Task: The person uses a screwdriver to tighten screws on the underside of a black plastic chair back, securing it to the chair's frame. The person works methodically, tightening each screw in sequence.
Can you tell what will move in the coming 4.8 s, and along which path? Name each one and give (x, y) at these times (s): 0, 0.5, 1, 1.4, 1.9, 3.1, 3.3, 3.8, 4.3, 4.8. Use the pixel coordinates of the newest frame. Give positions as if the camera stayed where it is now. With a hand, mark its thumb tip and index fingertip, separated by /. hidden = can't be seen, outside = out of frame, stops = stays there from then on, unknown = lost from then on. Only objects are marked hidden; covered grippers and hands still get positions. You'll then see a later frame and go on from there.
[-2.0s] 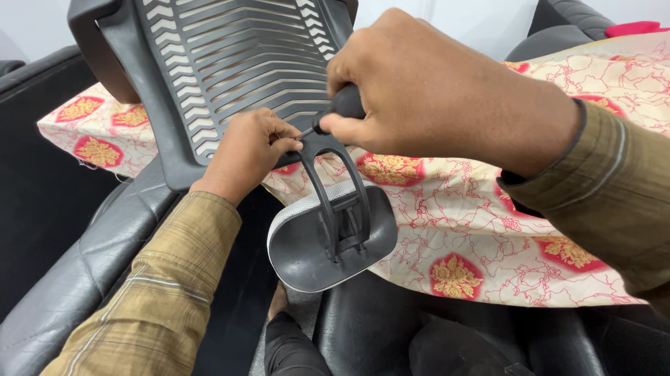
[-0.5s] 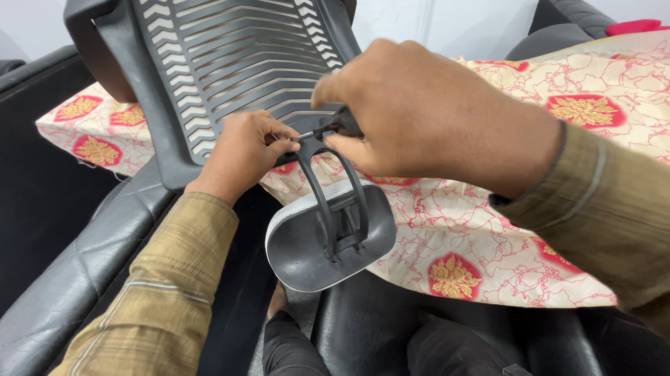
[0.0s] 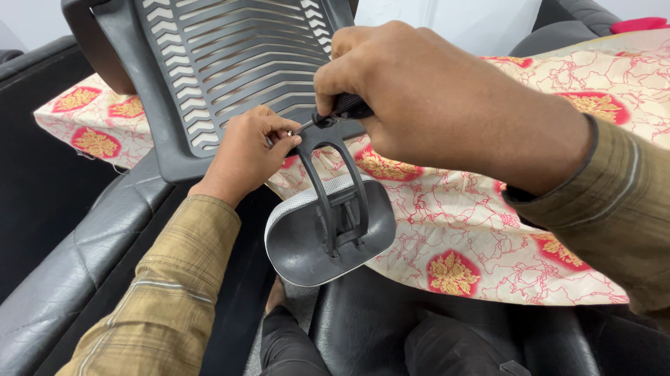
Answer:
black-handled screwdriver: (345, 109) (346, 116) (349, 122) (358, 120) (352, 127) (362, 117) (357, 126) (350, 135) (344, 127) (355, 117)
right hand: (356, 130)/(332, 104) (336, 135)/(350, 97) (332, 137)/(372, 116) (339, 121)/(389, 117) (328, 143)/(362, 119) (342, 120)/(373, 103) (352, 153)/(349, 113) (340, 156)/(341, 122) (330, 141)/(356, 119) (343, 121)/(379, 103)

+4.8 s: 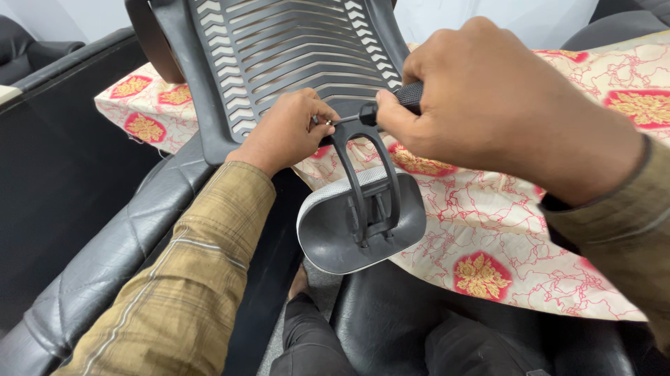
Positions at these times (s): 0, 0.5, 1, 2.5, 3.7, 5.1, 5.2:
black-handled screwdriver: (398, 101) (413, 103) (412, 98) (408, 95) (406, 92) (411, 75) (405, 81)
black headrest with bracket and gray mesh: (361, 211) (362, 210) (364, 209) (362, 209) (372, 206) (383, 204) (384, 204)
right hand: (385, 105)/(423, 88) (389, 98)/(432, 95) (408, 118)/(404, 81) (393, 115)/(415, 84) (396, 118)/(402, 83) (396, 83)/(420, 60) (392, 100)/(401, 64)

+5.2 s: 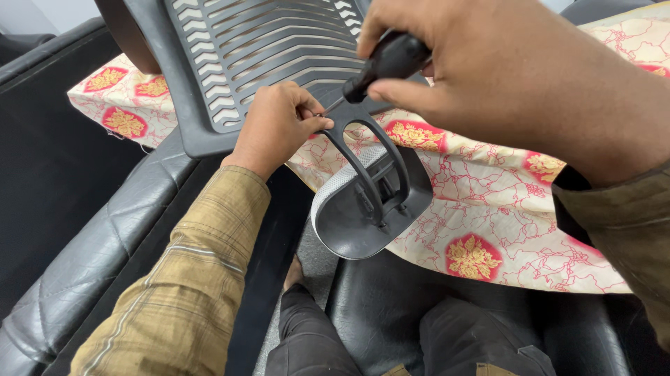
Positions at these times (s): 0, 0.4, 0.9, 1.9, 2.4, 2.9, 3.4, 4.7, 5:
black-handled screwdriver: (383, 65) (396, 61) (394, 61) (384, 52) (386, 48) (388, 66) (392, 65) (437, 25) (536, 17)
black headrest with bracket and gray mesh: (372, 194) (371, 193) (371, 192) (372, 190) (372, 190) (371, 192) (372, 192) (393, 182) (393, 182)
small metal screw: (318, 115) (321, 117) (319, 120) (319, 117) (319, 117) (319, 120) (318, 122) (315, 99) (425, 94)
left hand: (329, 127)/(318, 114) (329, 127)/(330, 112) (326, 130)/(324, 118) (327, 127)/(320, 116) (328, 128)/(321, 115) (326, 131)/(322, 120) (326, 132)/(324, 121) (324, 101)/(306, 107) (392, 124)/(395, 130)
right hand: (371, 87)/(378, 47) (383, 62)/(402, 37) (380, 78)/(385, 51) (370, 75)/(391, 28) (383, 46)/(400, 27) (389, 82)/(407, 43) (383, 92)/(389, 46) (417, 41)/(446, 31) (534, 7)/(552, 23)

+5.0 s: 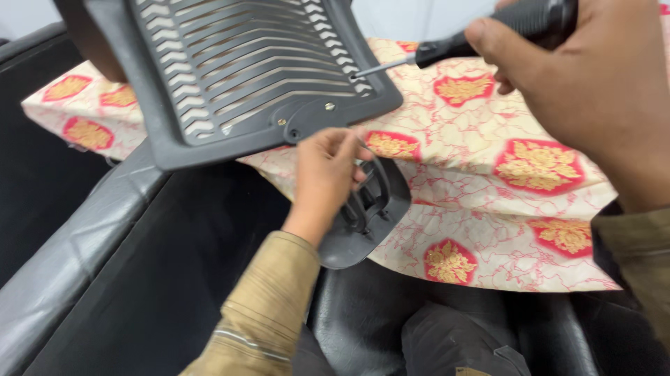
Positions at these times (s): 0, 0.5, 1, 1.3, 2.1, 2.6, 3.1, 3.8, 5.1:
black-handled screwdriver: (482, 37) (559, 145) (567, 129) (486, 121) (388, 77) (378, 68) (387, 54) (390, 42) (366, 52)
black headrest with bracket and gray mesh: (366, 206) (366, 206) (366, 206) (366, 206) (366, 206) (366, 206) (366, 206) (345, 202) (353, 202)
small metal screw: (385, 111) (521, 110) (542, 114) stops
small metal screw: (329, 106) (329, 106) (329, 106) (329, 106) (329, 106) hidden hidden hidden (314, 106)
left hand: (359, 134)/(363, 141) (521, 111)/(516, 111) (524, 101)/(516, 91) (405, 96)/(409, 99) (327, 96)/(335, 98) (335, 86)/(342, 88) (329, 93)/(334, 86) (324, 106)/(321, 91) (305, 141)/(322, 151)
right hand: (479, 27)/(497, 42) (545, 128)/(542, 137) (554, 128)/(554, 140) (490, 137)/(481, 125) (393, 81)/(403, 84) (382, 86)/(369, 54) (391, 71)/(384, 25) (396, 56)/(407, 22) (358, 59)/(375, 33)

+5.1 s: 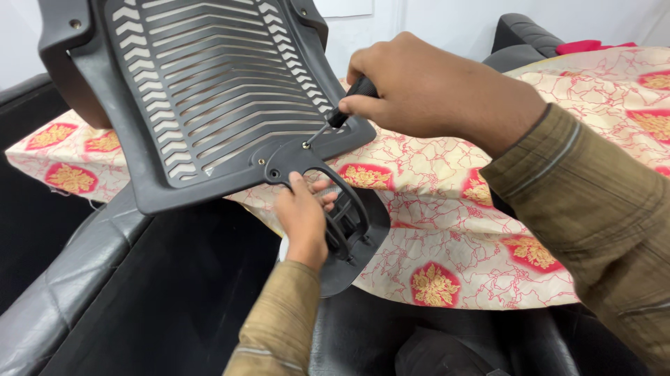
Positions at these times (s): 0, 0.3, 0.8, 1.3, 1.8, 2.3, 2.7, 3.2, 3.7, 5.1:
black-handled screwdriver: (350, 101) (341, 113) (335, 112) (329, 108) (332, 99) (318, 121) (340, 96) (342, 96) (329, 113) (317, 100)
black headrest with bracket and gray mesh: (343, 230) (312, 242) stops
left hand: (297, 175)/(312, 183) (274, 155)/(293, 173) (275, 159)/(293, 175) stops
right hand: (343, 108)/(356, 85) (347, 108)/(384, 89) (348, 103)/(384, 89) (337, 90)/(376, 97) (335, 97)/(347, 81) (348, 115)/(349, 95) (339, 98)/(366, 94) (346, 102)/(367, 109) (342, 100)/(342, 105) (331, 114)/(302, 109)

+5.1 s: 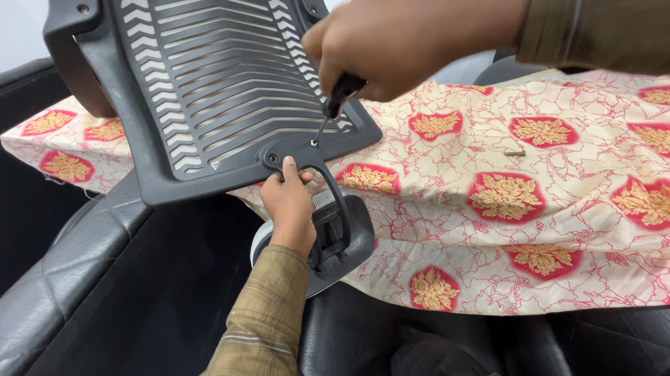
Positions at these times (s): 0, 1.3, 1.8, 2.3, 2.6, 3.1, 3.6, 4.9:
black-handled screwdriver: (339, 95) (345, 128) (341, 122) (342, 124) (364, 104) (357, 120) (353, 109) (363, 103)
right hand: (353, 109)/(324, 103) (379, 119)/(358, 122) (383, 98)/(350, 119) (376, 110)/(361, 116) (356, 112)/(364, 121) (362, 119)/(362, 119) (368, 114)/(369, 109) (353, 109)/(362, 112)

